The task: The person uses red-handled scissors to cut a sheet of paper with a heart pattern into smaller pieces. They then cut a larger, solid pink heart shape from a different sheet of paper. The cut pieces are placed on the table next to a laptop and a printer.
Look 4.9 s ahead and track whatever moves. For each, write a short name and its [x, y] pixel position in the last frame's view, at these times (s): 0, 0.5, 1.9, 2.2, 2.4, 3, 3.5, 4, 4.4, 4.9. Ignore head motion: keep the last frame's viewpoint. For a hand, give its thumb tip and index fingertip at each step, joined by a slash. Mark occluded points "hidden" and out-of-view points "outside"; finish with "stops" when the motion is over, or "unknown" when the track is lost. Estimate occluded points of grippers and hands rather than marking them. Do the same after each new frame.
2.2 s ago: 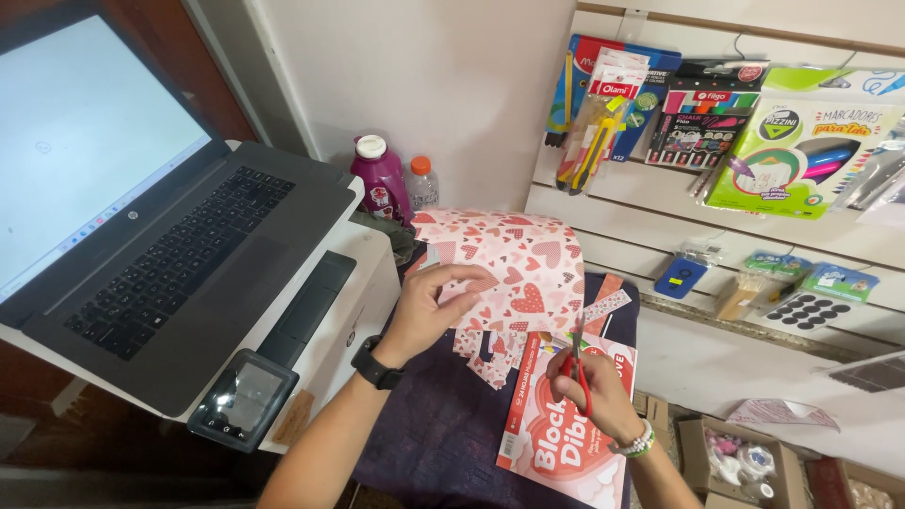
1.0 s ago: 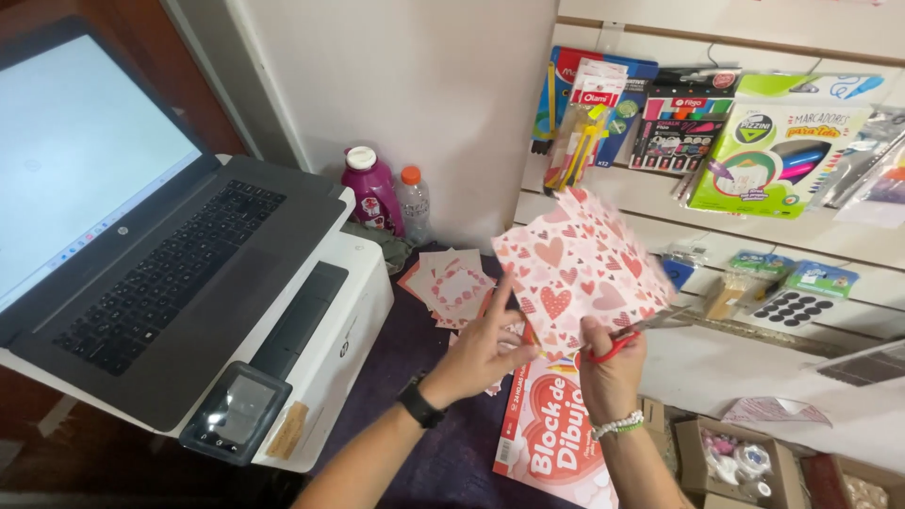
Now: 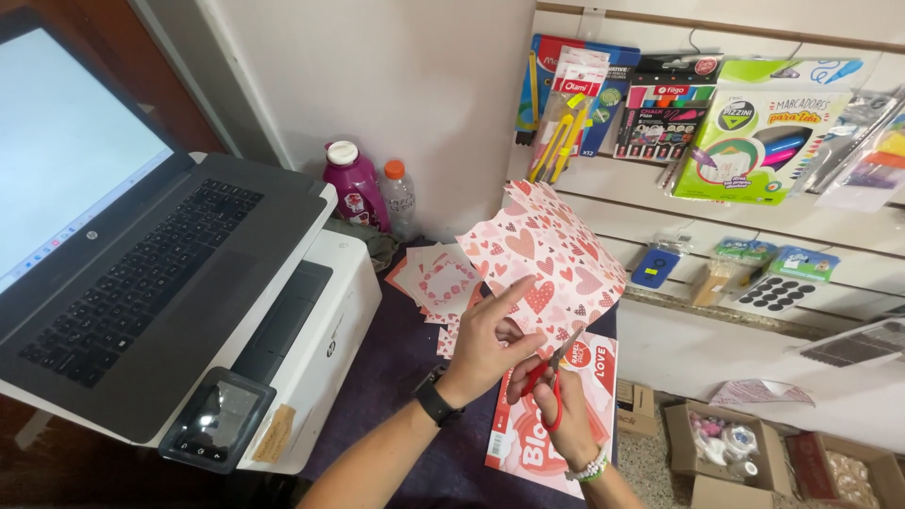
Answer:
red-handled scissors: [552, 369] [551, 369] [561, 357] [572, 355] [569, 356] [572, 358] [580, 369] [583, 384] [571, 387] [581, 388]
double-sided heart-patterned paper sheet: [544, 262] [530, 278] [521, 274] [526, 286] [518, 276] [523, 285] [534, 287] [541, 295] [541, 297] [602, 303]
left hand: [542, 335]/[532, 280] [544, 337]/[531, 281] [539, 339]/[533, 278] [539, 349]/[539, 284] [545, 339]/[538, 286] [539, 335]/[538, 285] [528, 346]/[545, 298] [514, 349]/[546, 311] [531, 348]/[553, 312] [552, 374]/[577, 322]
right hand: [537, 383]/[510, 384] [539, 381]/[509, 393] [548, 376]/[541, 406] [553, 369]/[556, 404] [550, 368]/[553, 403] [548, 373]/[559, 400] [571, 403]/[583, 418] [574, 419]/[603, 422] [562, 412]/[587, 435] [606, 418]/[593, 447]

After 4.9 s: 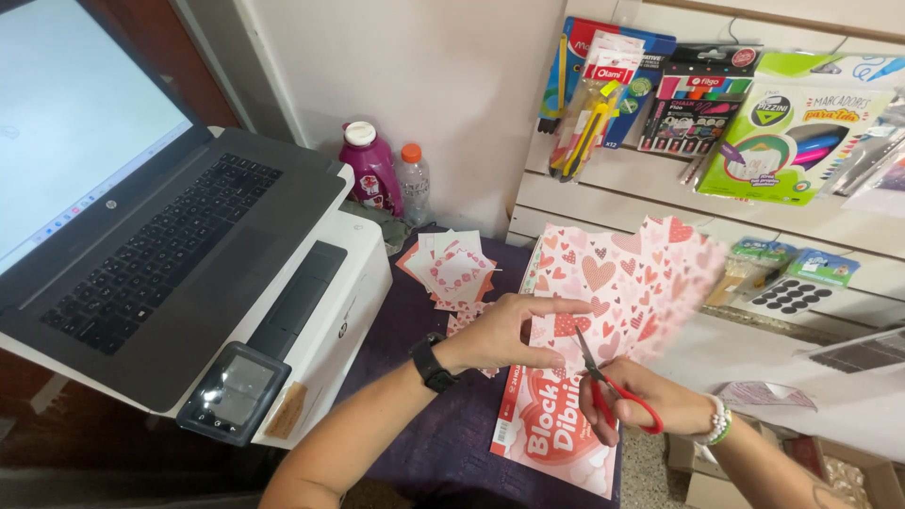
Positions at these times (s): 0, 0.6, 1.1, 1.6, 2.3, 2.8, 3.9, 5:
red-handled scissors: [595, 375] [599, 382] [605, 397] [601, 399] [597, 368] [595, 369] [606, 412] [618, 396]
double-sided heart-patterned paper sheet: [619, 291] [634, 295] [603, 313] [597, 320] [592, 277] [601, 284] [584, 293] [596, 331]
left hand: [565, 359]/[593, 309] [556, 365]/[594, 321] [549, 385]/[599, 346] [548, 388]/[600, 349] [596, 356]/[609, 289] [595, 364]/[610, 296] [559, 352]/[588, 300] [566, 393]/[606, 340]
right hand: [623, 404]/[604, 433] [620, 416]/[627, 430] [624, 439]/[635, 438] [610, 443]/[628, 432] [599, 391]/[595, 430] [601, 397]/[599, 436] [618, 439]/[615, 467] [652, 406]/[648, 450]

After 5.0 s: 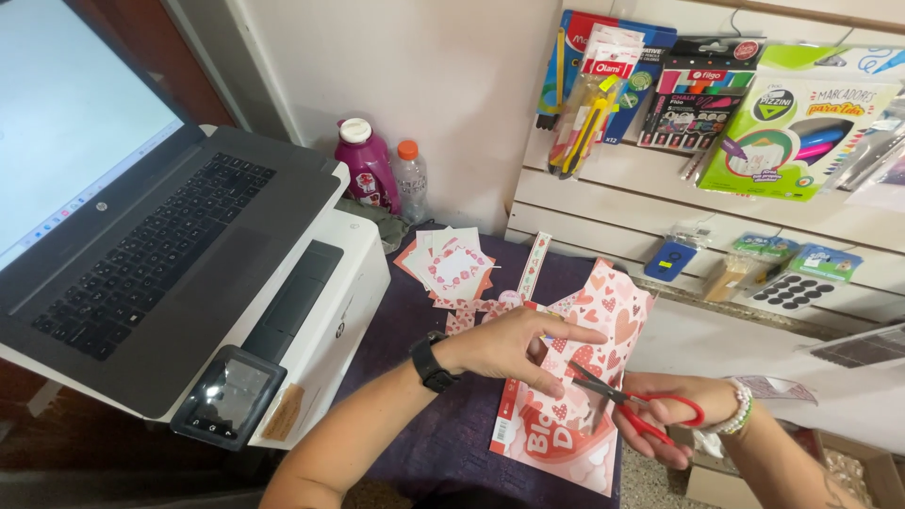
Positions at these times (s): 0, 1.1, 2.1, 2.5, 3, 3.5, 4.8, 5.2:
red-handled scissors: [617, 397] [598, 376] [594, 353] [566, 327] [565, 321] [553, 328] [575, 327] [582, 337]
double-sided heart-patterned paper sheet: [594, 332] [619, 302] [613, 310] [607, 278] [605, 285] [587, 302] [572, 310] [564, 316]
left hand: [564, 394]/[603, 340] [572, 381]/[601, 315] [547, 319]/[574, 252] [549, 312]/[537, 312] [546, 314]/[536, 319] [534, 272]/[529, 295] [546, 287]/[534, 307] [542, 292]/[529, 307]
right hand: [650, 407]/[647, 451] [615, 401]/[611, 439] [585, 384]/[591, 403] [541, 343]/[538, 371] [540, 334]/[541, 359] [531, 345]/[528, 363] [555, 347]/[560, 365] [564, 362]/[580, 372]

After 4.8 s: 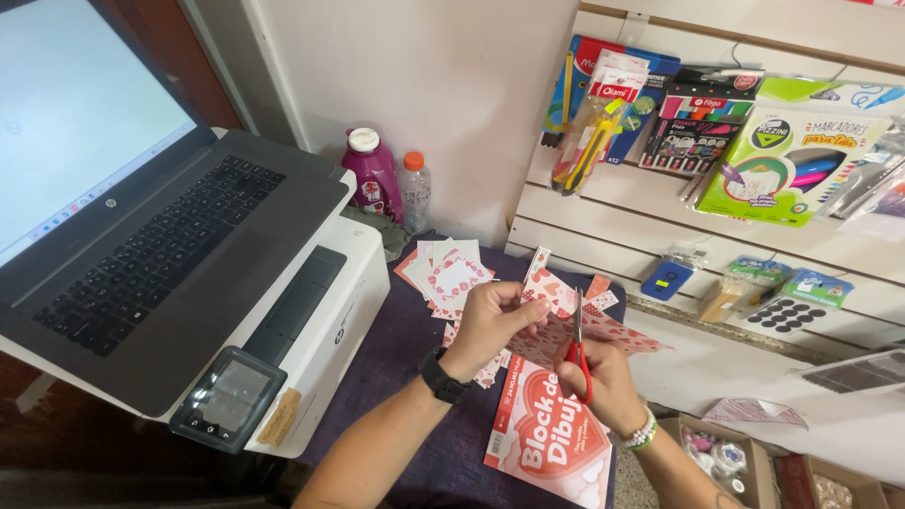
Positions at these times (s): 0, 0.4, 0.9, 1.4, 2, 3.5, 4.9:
red-handled scissors: [578, 344] [585, 354] [595, 358] [581, 389] [604, 433] [603, 431] [670, 365]
double-sided heart-patterned paper sheet: [573, 327] [564, 333] [539, 365] [461, 423] [461, 423] [461, 423] [574, 338]
small heart-patterned paper cutout: hidden hidden [549, 303] [480, 261] [487, 292] [477, 305] [477, 305]
left hand: [551, 303]/[539, 323] [547, 308]/[534, 323] [537, 301]/[517, 320] [489, 276]/[466, 256] [468, 280]/[483, 280] [447, 353]/[435, 335] [493, 369]/[491, 329]
right hand: [558, 363]/[561, 382] [566, 379]/[581, 389] [572, 372]/[577, 381] [551, 393]/[552, 395] [574, 426]/[577, 430] [575, 429]/[577, 431] [633, 370]/[641, 353]

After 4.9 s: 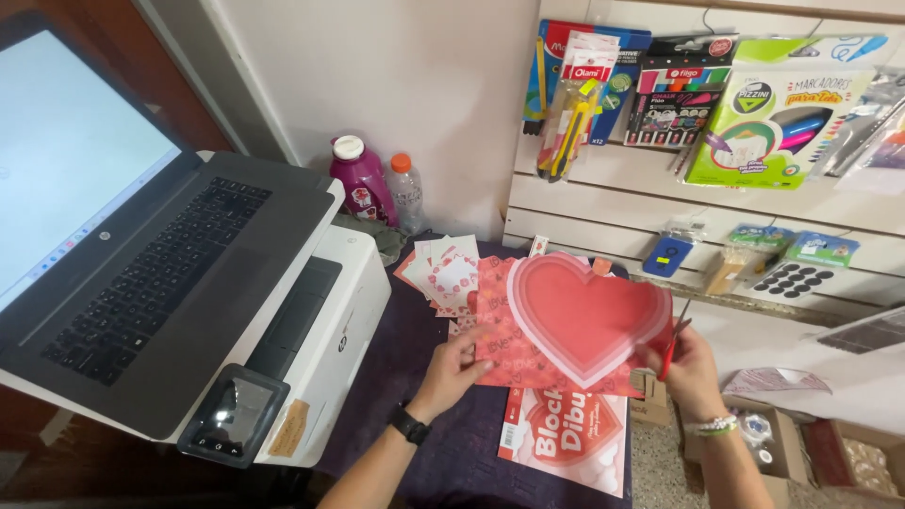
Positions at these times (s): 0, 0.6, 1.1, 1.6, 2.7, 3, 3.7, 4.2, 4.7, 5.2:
red-handled scissors: [672, 341] [553, 400] [551, 373] [549, 373] [562, 360] [563, 360] [566, 358] [573, 356] [577, 352] [578, 361]
double-sided heart-patterned paper sheet: [573, 322] [571, 242] [598, 243] [580, 226] [573, 222] [572, 223] [575, 220] [583, 217] [598, 223] [631, 251]
left hand: [493, 361]/[488, 321] [522, 323]/[529, 290] [539, 337]/[548, 298] [543, 332]/[542, 291] [548, 340]/[544, 296] [549, 340]/[544, 296] [553, 340]/[546, 294] [550, 335]/[548, 287] [547, 335]/[552, 286] [532, 341]/[556, 297]
right hand: [634, 349]/[641, 331] [537, 414]/[534, 432] [537, 392]/[529, 413] [533, 394]/[526, 413] [552, 379]/[529, 392] [551, 380]/[530, 392] [549, 368]/[539, 402] [555, 366]/[556, 395] [560, 368]/[568, 396] [567, 386]/[581, 406]

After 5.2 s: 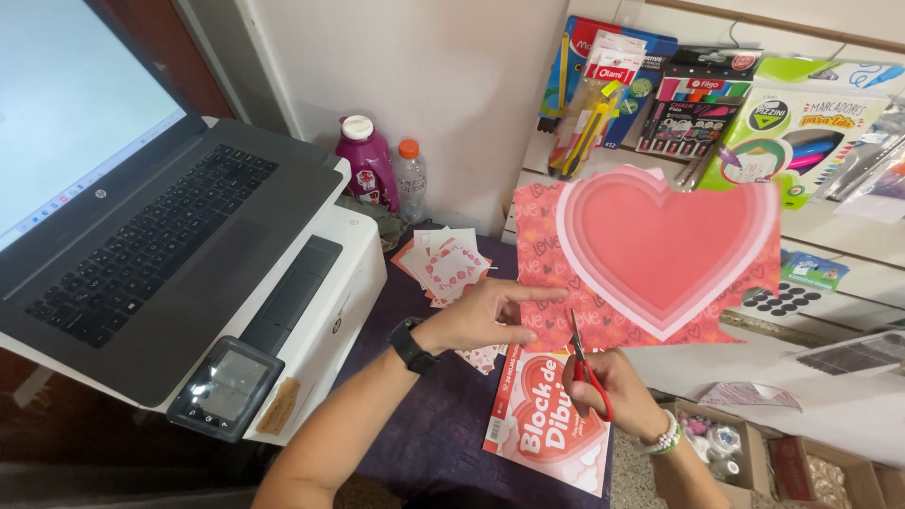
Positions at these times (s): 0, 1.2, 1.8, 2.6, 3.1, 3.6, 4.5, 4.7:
red-handled scissors: [581, 362] [605, 374] [603, 366] [604, 376] [608, 382] [598, 370] [611, 352] [613, 350]
double-sided heart-patterned paper sheet: [643, 257] [648, 297] [653, 276] [643, 294] [631, 301] [639, 287] [602, 257] [618, 257]
left hand: [537, 339]/[564, 297] [573, 347]/[608, 312] [575, 356]/[609, 305] [557, 367]/[607, 324] [550, 378]/[603, 338] [565, 368]/[609, 318] [583, 334]/[613, 278] [583, 335]/[614, 276]
right hand: [570, 386]/[579, 408] [605, 394]/[607, 425] [624, 403]/[593, 406] [617, 423]/[631, 416] [614, 428]/[634, 416] [612, 411]/[621, 418] [612, 373]/[603, 394] [614, 373]/[607, 394]

